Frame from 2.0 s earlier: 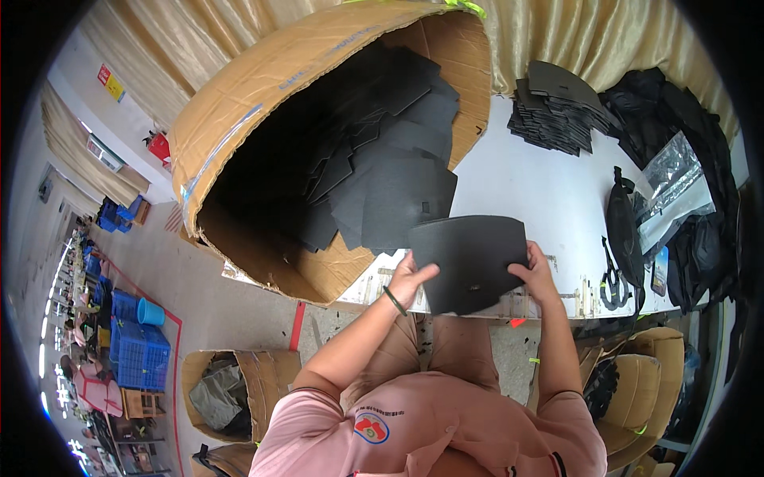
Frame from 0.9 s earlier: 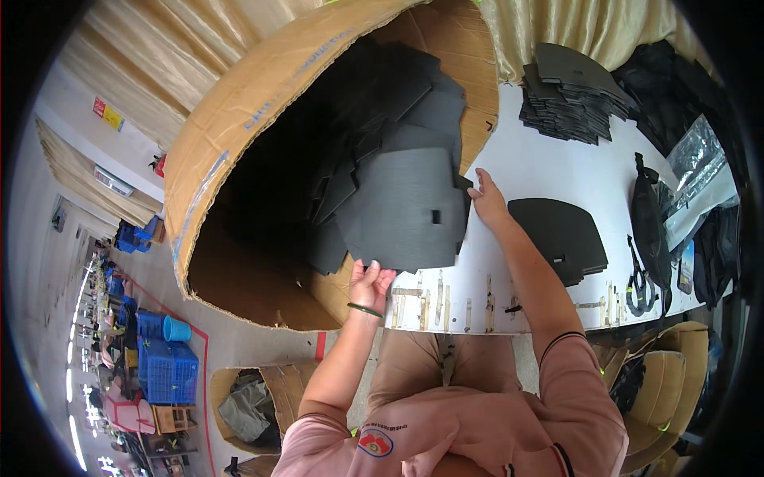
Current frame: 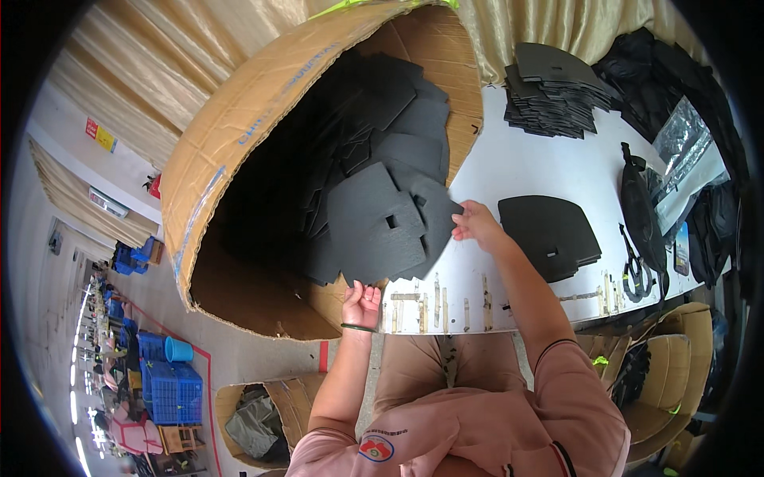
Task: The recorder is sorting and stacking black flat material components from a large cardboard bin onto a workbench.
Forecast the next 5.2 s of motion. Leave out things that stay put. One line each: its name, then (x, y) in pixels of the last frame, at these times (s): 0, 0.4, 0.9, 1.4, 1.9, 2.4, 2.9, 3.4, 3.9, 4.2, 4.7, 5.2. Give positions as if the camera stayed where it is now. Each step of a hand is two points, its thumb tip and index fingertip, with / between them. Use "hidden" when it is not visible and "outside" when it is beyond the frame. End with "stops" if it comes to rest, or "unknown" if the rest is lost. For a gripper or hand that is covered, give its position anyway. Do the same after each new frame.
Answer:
stack of black foam panels: (384, 227) (389, 228) (392, 227) (396, 229) (397, 233) (414, 215) (422, 261) (413, 267) (418, 281) (422, 283) (421, 281) (422, 277)
left hand: (357, 282)/(355, 289) (342, 258)/(335, 260) (385, 278)/(377, 278) (380, 268)/(368, 263) (381, 271)/(368, 265) (380, 284)/(339, 242) (380, 311)/(357, 261) (386, 299)/(356, 259) (394, 316)/(368, 272) (397, 325)/(367, 276) (391, 316)/(374, 281) (394, 314)/(381, 284)
right hand: (452, 219)/(454, 211) (435, 274)/(439, 278) (416, 162)/(430, 133) (377, 187)/(396, 154) (403, 222)/(408, 164) (459, 263)/(499, 191) (482, 274)/(482, 225) (485, 258)/(477, 238) (416, 222)/(406, 207) (477, 221)/(470, 228) (472, 227)/(460, 220) (471, 229)/(468, 222)

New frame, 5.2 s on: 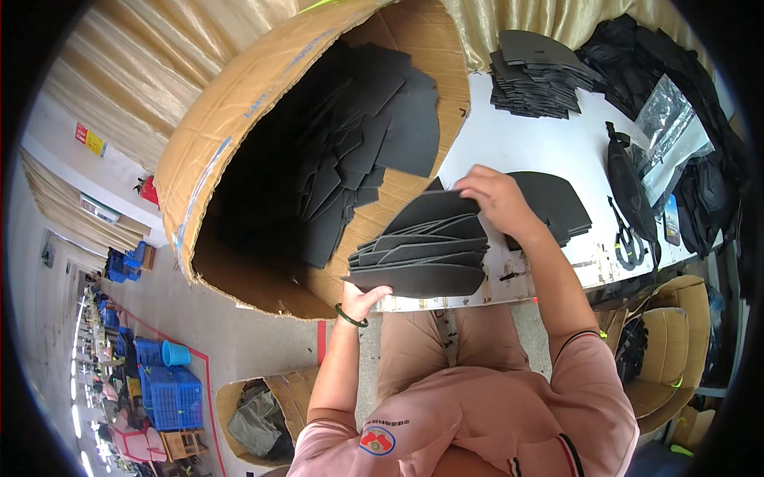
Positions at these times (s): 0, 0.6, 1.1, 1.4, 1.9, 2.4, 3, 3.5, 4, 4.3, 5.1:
stack of black foam panels: (420, 248) (408, 251) (421, 248) (412, 242) (421, 240) (423, 241) (435, 249) (428, 252) (533, 204) (539, 200) (544, 128)
left hand: (393, 290)/(379, 261) (399, 292)/(382, 259) (404, 288)/(381, 247) (405, 291)/(387, 251) (409, 283)/(383, 243) (407, 290)/(380, 250) (416, 301)/(387, 255) (411, 291)/(398, 260) (512, 210)/(512, 214) (520, 205)/(507, 215) (263, 223)/(273, 216)
right hand: (464, 201)/(461, 194) (438, 280)/(420, 219) (439, 258)/(392, 215) (426, 252)/(378, 228) (445, 208)/(442, 204) (484, 225)/(481, 217) (433, 302)/(401, 251) (433, 276)/(405, 219) (577, 213)/(597, 194) (528, 259)/(540, 221) (539, 166)/(541, 137)

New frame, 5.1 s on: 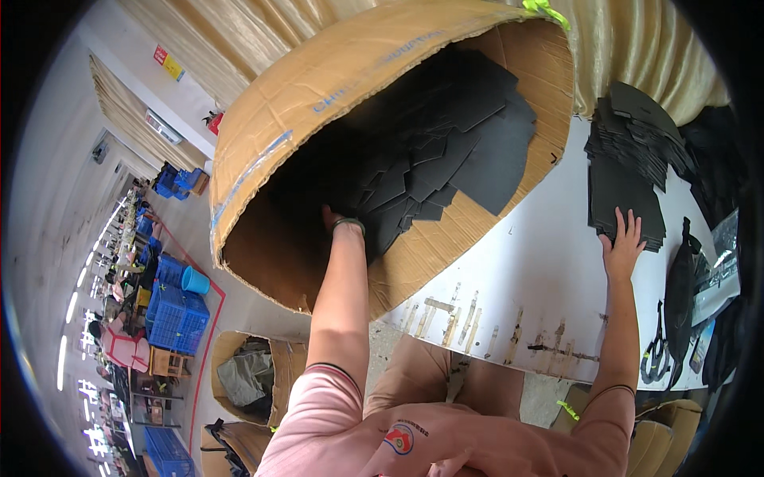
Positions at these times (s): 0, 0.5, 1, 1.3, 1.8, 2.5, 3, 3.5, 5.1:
stack of black foam panels: hidden hidden hidden hidden (405, 210) (501, 287) (492, 273) (487, 236) (509, 288)
left hand: (317, 202)/(330, 197) (302, 166)/(324, 162) (337, 164)/(333, 152) (333, 185)/(345, 171) (369, 229)/(384, 224) (458, 297)/(466, 287) (427, 261)/(454, 262) (456, 291)/(447, 250) (479, 314)/(463, 256)

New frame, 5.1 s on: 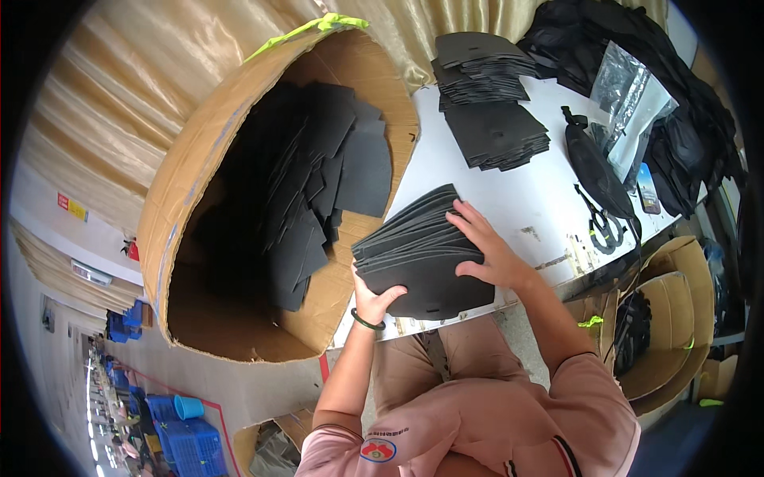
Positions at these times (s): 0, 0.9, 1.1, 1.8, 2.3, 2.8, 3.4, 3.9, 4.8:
stack of black foam panels: (424, 256) (451, 217) (463, 161) (501, 115) stops
stack of black foam panels: hidden hidden hidden (302, 247) (292, 225) (292, 200) (313, 243) (367, 281) (373, 283)
left hand: (408, 291)/(370, 253) (423, 243)/(411, 225) (435, 172)/(448, 170) (290, 271)/(312, 267) (265, 232)/(281, 217) (264, 221)/(275, 214) (309, 260)/(316, 249) (376, 304)/(383, 291) (381, 306)/(386, 292)
right hand: (459, 268)/(458, 213) (501, 263)/(498, 231) (509, 207)/(512, 176) (531, 152)/(543, 163) (490, 216)/(494, 206) (490, 221)/(489, 217) (490, 219)/(489, 218) (436, 248)/(442, 234) (404, 203)/(412, 189)

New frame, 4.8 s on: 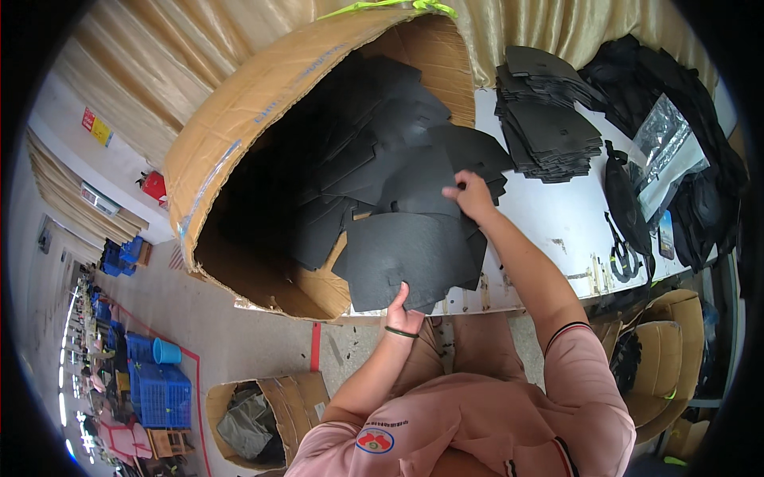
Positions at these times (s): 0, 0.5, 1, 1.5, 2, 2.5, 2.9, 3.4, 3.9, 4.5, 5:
stack of black foam panels: (400, 259) (409, 258) (405, 259) (404, 261) (388, 290) (384, 294) (385, 290) (386, 284) stops
left hand: (406, 283)/(411, 271) (390, 292)/(411, 273) (399, 287)/(412, 274) (395, 288)/(408, 277) (381, 320)/(386, 309) (381, 322)/(386, 311) unknown
right hand: (448, 189)/(458, 178) (401, 204)/(391, 190) (442, 200)/(452, 188) (495, 176)/(512, 169) (486, 189)/(513, 166) (475, 220)/(489, 188) (478, 194)/(501, 170) (504, 151)/(503, 146) (429, 276)/(436, 261) (464, 175)/(468, 176) (430, 268)/(438, 262)

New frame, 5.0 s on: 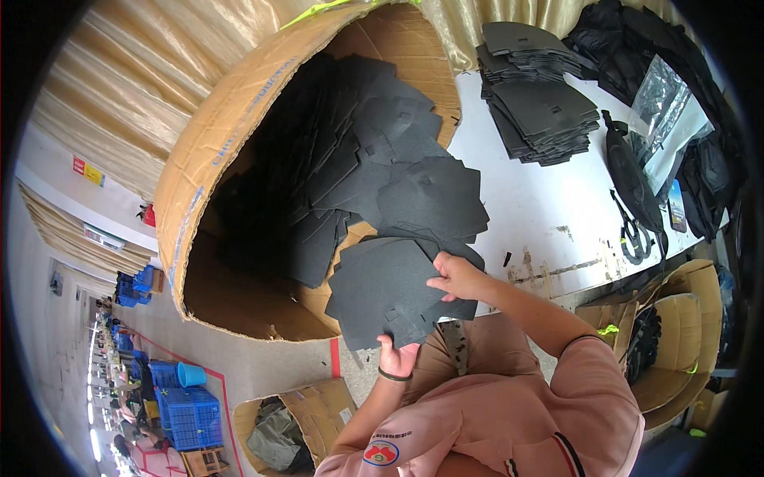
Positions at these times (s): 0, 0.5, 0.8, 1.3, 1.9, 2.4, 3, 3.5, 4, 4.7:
stack of black foam panels: (389, 292) (400, 288) (396, 289) (405, 286) (422, 279) (415, 272) (418, 258) (441, 241) (426, 267) (443, 275)
left hand: (386, 332)/(399, 310) (391, 323)/(400, 310) (391, 327)/(400, 313) (394, 326)/(403, 313) (414, 334)/(422, 307) (405, 309)/(414, 293) (412, 335)/(399, 294) (428, 305)/(427, 271) (370, 305)/(330, 253) (420, 334)/(383, 277)
right hand: (431, 275)/(440, 266) (412, 188)/(403, 150) (410, 201)/(398, 161) (450, 158)/(437, 131) (466, 278)/(469, 266) (444, 319)/(440, 315) (507, 283)/(491, 189) (527, 266)/(511, 185) (498, 273)/(478, 227) (498, 262)/(481, 224)

